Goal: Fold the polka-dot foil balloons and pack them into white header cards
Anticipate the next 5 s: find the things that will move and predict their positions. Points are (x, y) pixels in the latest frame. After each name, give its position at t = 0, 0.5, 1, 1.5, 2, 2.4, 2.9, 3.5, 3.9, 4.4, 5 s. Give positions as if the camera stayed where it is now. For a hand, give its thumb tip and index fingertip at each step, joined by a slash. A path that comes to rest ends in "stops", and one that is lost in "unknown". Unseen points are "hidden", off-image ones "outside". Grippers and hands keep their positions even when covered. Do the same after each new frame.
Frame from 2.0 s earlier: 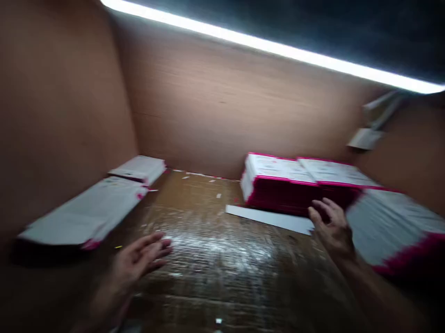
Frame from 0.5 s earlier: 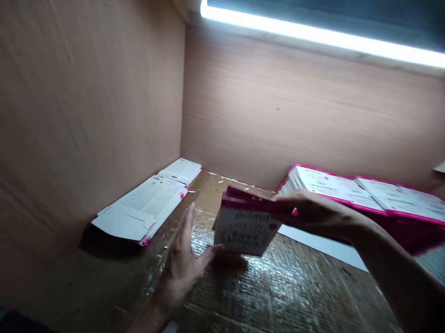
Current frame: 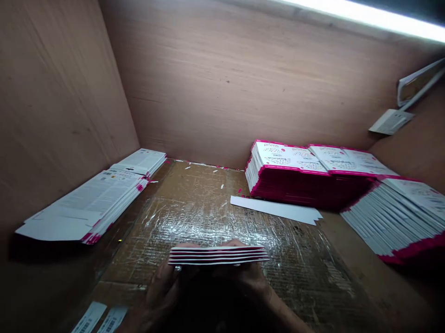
bundle of pink-and-white balloon packs: (218, 256) (216, 240) (178, 260) (187, 271) (188, 282) (194, 273) (237, 290) (233, 280) (230, 282) (241, 300) (242, 287)
white paper band strip: (275, 209) (275, 209) (280, 211) (240, 201) (192, 238) (194, 241) (202, 245) (201, 247) (203, 253) (211, 251) (208, 247)
left hand: (193, 266)/(199, 255) (194, 262)/(191, 262) (169, 258)/(168, 256) (186, 253)/(182, 251) (187, 261)/(183, 262) (182, 263)/(178, 263) (199, 269)/(195, 263) (197, 267)/(191, 264) (200, 272)/(194, 271) (186, 253)/(196, 258) (194, 238)/(199, 233)
right hand: (212, 276)/(215, 260) (228, 240)/(224, 236) (248, 207)/(246, 211) (244, 205)/(240, 207) (193, 242)/(208, 247) (212, 247)/(219, 224) (241, 246)/(238, 253) (233, 248)/(223, 243) (222, 254)/(217, 250) (238, 256)/(226, 250) (237, 251)/(227, 248)

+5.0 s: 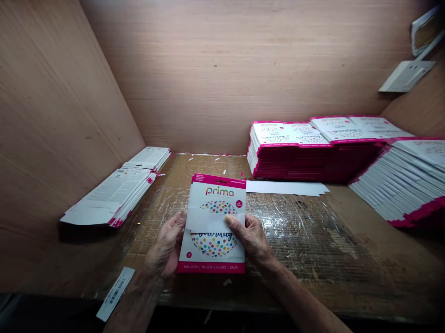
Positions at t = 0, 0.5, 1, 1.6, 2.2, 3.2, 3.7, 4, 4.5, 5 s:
bundle of pink-and-white balloon packs: (214, 225) (213, 226) (212, 227) (210, 232) (208, 230) (201, 231) (199, 230) (202, 229) stops
white paper band strip: (212, 222) (211, 226) (210, 225) (208, 232) (205, 232) (200, 233) stops
left hand: (193, 210)/(199, 208) (187, 218)/(198, 217) (197, 222)/(204, 221) (198, 233)/(203, 235) (184, 229)/(196, 239) (191, 229)/(197, 238) (175, 230)/(189, 233) (160, 222)/(187, 231) (187, 236)/(189, 227) (189, 235)/(187, 235)
right hand: (230, 217)/(224, 218) (227, 218)/(222, 220) (224, 219)/(222, 220) (221, 224)/(219, 223) (217, 224)/(219, 226) (210, 227)/(211, 226) (210, 224)/(211, 225) (210, 224)/(212, 225) (212, 222)/(213, 222) (204, 228)/(205, 219)

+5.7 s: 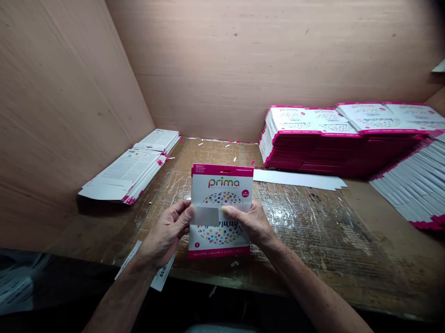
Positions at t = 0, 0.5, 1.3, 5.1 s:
bundle of pink-and-white balloon packs: (221, 211) (217, 216) (112, 216) (396, 96)
white paper band strip: (217, 216) (212, 218) (117, 216) hidden
left hand: (198, 209)/(204, 205) (203, 214)/(207, 223) (94, 218)/(100, 221) (127, 209)/(137, 210)

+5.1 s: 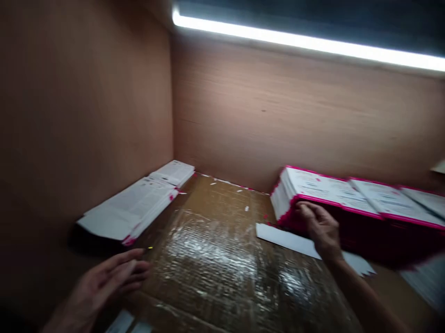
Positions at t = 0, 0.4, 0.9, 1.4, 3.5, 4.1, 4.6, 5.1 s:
bundle of pink-and-white balloon packs: (173, 172) (173, 172) (170, 173) (170, 173) (163, 222) (200, 258) (212, 267) (207, 263)
white paper band strip: (306, 246) (306, 246) (306, 246) (306, 246) (308, 242) (246, 235) (201, 257) (205, 256)
stack of flat white header cards: (129, 209) (129, 209) (120, 213) (120, 213) (129, 215) stops
left hand: (128, 262)/(135, 259) (122, 253)/(129, 236) (132, 229)/(143, 210) (126, 230)/(142, 212) (158, 252)/(155, 241) (195, 276)/(190, 270) (209, 283)/(203, 278) (204, 277)/(196, 276)
right hand: (301, 206)/(299, 203) (175, 190)/(172, 182) (174, 189)/(174, 184) (172, 185)/(175, 184) (278, 242)/(273, 241) (261, 254)/(256, 254) (213, 264)/(221, 267) (241, 271)/(249, 267)

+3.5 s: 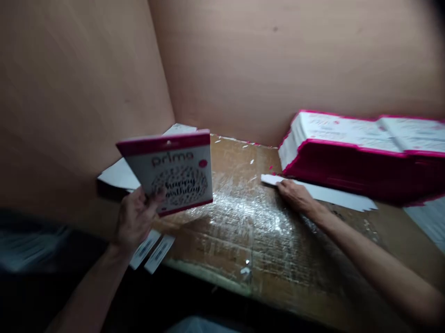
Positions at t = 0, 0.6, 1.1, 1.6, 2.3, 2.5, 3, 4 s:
bundle of pink-and-white balloon packs: (172, 174) (207, 200) (217, 205) (213, 203) (247, 212) (240, 216) (239, 213) (226, 219)
white paper band strip: (316, 192) (252, 187) (211, 204) (215, 202) (237, 214) (232, 215) (229, 213) (220, 216)
left hand: (167, 191)/(165, 186) (198, 205)/(197, 205) (210, 209)/(208, 210) (206, 206)/(202, 209) (207, 215)/(223, 220) (211, 210)/(219, 214) (224, 200)/(222, 195) (221, 216)/(222, 218)
right hand: (283, 191)/(278, 190) (260, 190)/(256, 194) (216, 200)/(224, 204) (240, 203)/(249, 203) (264, 218)/(254, 209) (256, 219)/(246, 211) (253, 217)/(246, 211) (235, 218)/(231, 213)

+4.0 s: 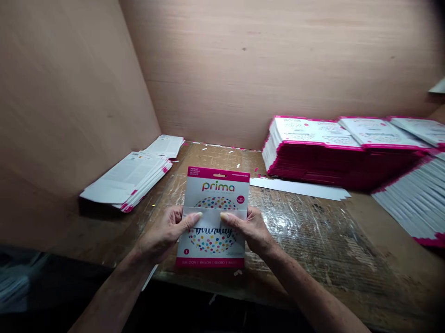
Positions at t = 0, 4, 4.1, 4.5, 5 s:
bundle of pink-and-white balloon packs: (214, 218) (257, 105) stops
stack of flat white header cards: (127, 179) (127, 179) (127, 179) (121, 181) (113, 192)
right hand: (222, 216)/(219, 212) (252, 141)/(255, 141) (205, 149)/(208, 149) (168, 161)/(166, 153) (164, 153)/(161, 150)

